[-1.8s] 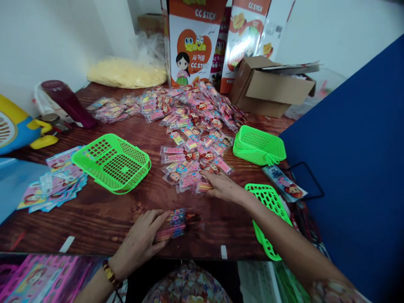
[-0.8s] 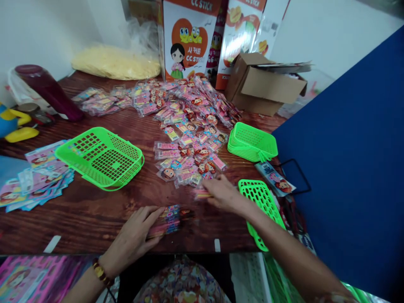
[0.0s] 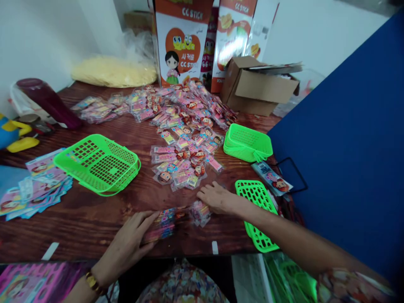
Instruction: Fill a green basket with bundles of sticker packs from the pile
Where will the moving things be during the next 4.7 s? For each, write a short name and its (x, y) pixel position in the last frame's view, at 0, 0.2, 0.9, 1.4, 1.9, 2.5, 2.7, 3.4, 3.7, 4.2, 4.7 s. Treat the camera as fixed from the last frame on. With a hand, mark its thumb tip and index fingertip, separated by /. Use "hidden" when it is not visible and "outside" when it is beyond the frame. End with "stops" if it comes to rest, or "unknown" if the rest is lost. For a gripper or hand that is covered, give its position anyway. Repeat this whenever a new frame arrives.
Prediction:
bundle of sticker packs: (164, 225) (166, 222) (166, 222) (167, 223) (168, 222) (168, 222) (168, 222) (170, 220) stops
small bunch of sticker packs: (201, 212) (203, 212) (193, 186) (162, 155) (161, 166) (162, 166) (160, 160) (164, 161) (164, 163) (160, 149) (155, 150)
left hand: (152, 233)/(160, 212) (151, 234)/(160, 213) (150, 236)/(161, 213) (148, 239)/(161, 212) (144, 242)/(161, 212) (148, 241)/(161, 211) (146, 242)/(162, 211) (151, 234)/(162, 211) (157, 235)/(165, 213) (158, 234)/(165, 214) (154, 234)/(162, 210)
right hand: (208, 200)/(201, 198) (209, 203)/(205, 201) (203, 182)/(189, 180) (168, 165)/(168, 158) (168, 167)/(165, 161) (171, 170)/(161, 160) (168, 165)/(162, 155) (168, 166)/(166, 157) (169, 170)/(166, 156) (162, 159)/(163, 149) (159, 150)/(157, 144)

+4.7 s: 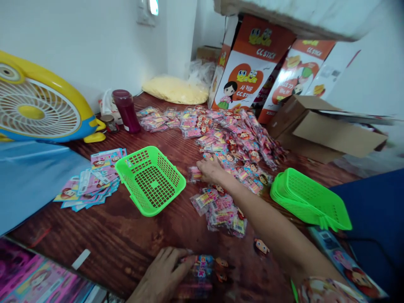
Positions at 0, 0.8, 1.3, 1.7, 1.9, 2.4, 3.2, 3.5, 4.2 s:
green plastic basket with handles: (151, 179) (151, 179) (151, 179) (151, 179) (150, 184) (157, 216) (154, 208) (148, 191) (153, 169)
bundle of sticker packs: (202, 274) (197, 273) (188, 262) (198, 250) (197, 221) (158, 204) (154, 201) (155, 165) (155, 165)
small bunch of sticker packs: (197, 174) (192, 245) hidden hidden hidden hidden hidden hidden hidden
left hand: (178, 285)/(196, 258) (185, 294)/(192, 267) (185, 291)/(190, 259) (143, 226)/(137, 203) (135, 217)/(146, 212) (149, 253)/(151, 247) (153, 247)/(155, 240) (158, 218)/(153, 211) (190, 230)/(189, 223)
right hand: (202, 176)/(200, 168) (196, 257)/(190, 233) (196, 298)/(186, 244) (205, 292)/(197, 237) (193, 275)/(194, 209) (142, 226)/(156, 193) (141, 222)/(141, 205) (208, 202)/(209, 189) (199, 230)/(198, 215)

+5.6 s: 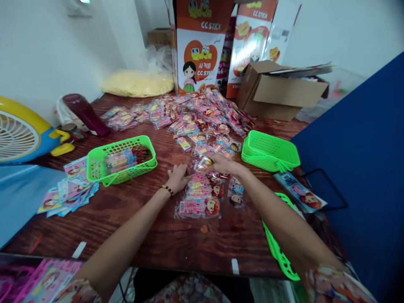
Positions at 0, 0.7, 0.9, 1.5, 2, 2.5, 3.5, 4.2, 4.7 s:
bundle of pink sticker packs: (205, 163) (204, 164) (203, 165) (206, 159) (201, 171) (197, 174) (185, 216) (208, 217) (229, 222)
left hand: (191, 177)/(189, 175) (192, 179)/(189, 176) (188, 176)/(185, 174) (189, 183)/(189, 179) (188, 185)/(186, 181) unknown
right hand: (205, 172)/(203, 166) (209, 174)/(206, 168) (206, 172)/(206, 170) (208, 169)/(205, 162) (203, 181)/(205, 178) (203, 182)/(202, 179) (190, 219)/(186, 212) (212, 218)/(209, 213) (243, 232)/(229, 213)

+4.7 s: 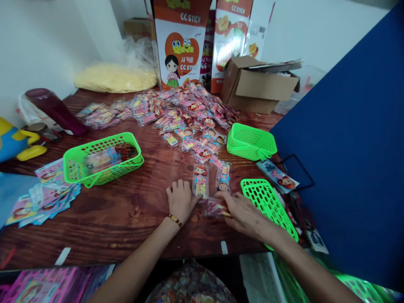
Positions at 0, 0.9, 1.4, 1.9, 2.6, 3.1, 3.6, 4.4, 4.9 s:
bundle of pink sticker packs: (216, 209) (233, 201) (219, 199) (210, 201) (218, 192) (191, 201) (184, 199) (176, 207) (171, 213)
left hand: (196, 193)/(189, 189) (212, 181)/(219, 176) (199, 205)/(208, 203) (212, 156)/(209, 149) (195, 211)/(197, 200) (179, 205)/(171, 187) (184, 217)/(178, 200) (177, 219)/(159, 187) (174, 224)/(156, 192)
right hand: (228, 216)/(216, 200) (228, 198)/(227, 188) (217, 191)/(219, 187) (214, 200)/(214, 194) (213, 185)/(213, 177) (188, 196)/(201, 187) (179, 199)/(186, 188) (186, 220)/(184, 202) (180, 226)/(175, 202)

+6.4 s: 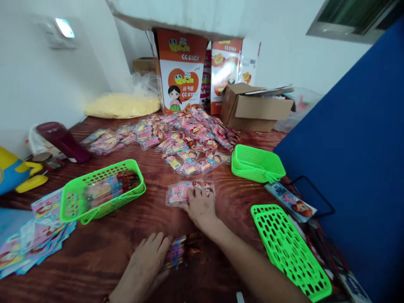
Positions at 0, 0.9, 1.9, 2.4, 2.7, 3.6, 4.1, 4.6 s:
small bunch of pink sticker packs: (189, 193) (182, 193) (190, 196) (197, 182) (198, 186) (202, 210) (207, 166) (195, 170)
right hand: (184, 200)/(191, 188) (183, 190)/(182, 184) (182, 202)/(185, 188) (194, 188)/(196, 180) (198, 190)/(199, 182) (207, 204)/(203, 199) (214, 168)/(206, 162) (204, 173)/(196, 167)

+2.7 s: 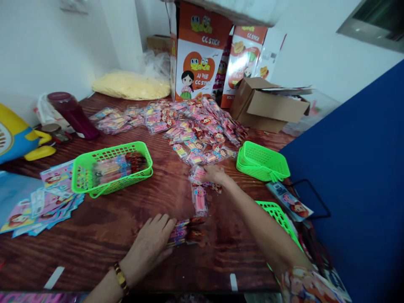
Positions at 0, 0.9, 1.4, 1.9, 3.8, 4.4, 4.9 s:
small bunch of pink sticker packs: (202, 176) (205, 199) (213, 158) (201, 161) (199, 190) (196, 177) (182, 159)
left hand: (164, 244)/(175, 226) (161, 244)/(175, 224) (159, 244)/(175, 223) (158, 246)/(175, 223) (167, 245)/(177, 221) (167, 248)/(177, 222) (171, 248)/(177, 222)
right hand: (203, 180)/(203, 173) (211, 193)/(207, 188) (219, 161)/(211, 155) (209, 165)/(202, 158) (205, 191)/(202, 185) (196, 168)/(193, 169) (188, 167)/(184, 164)

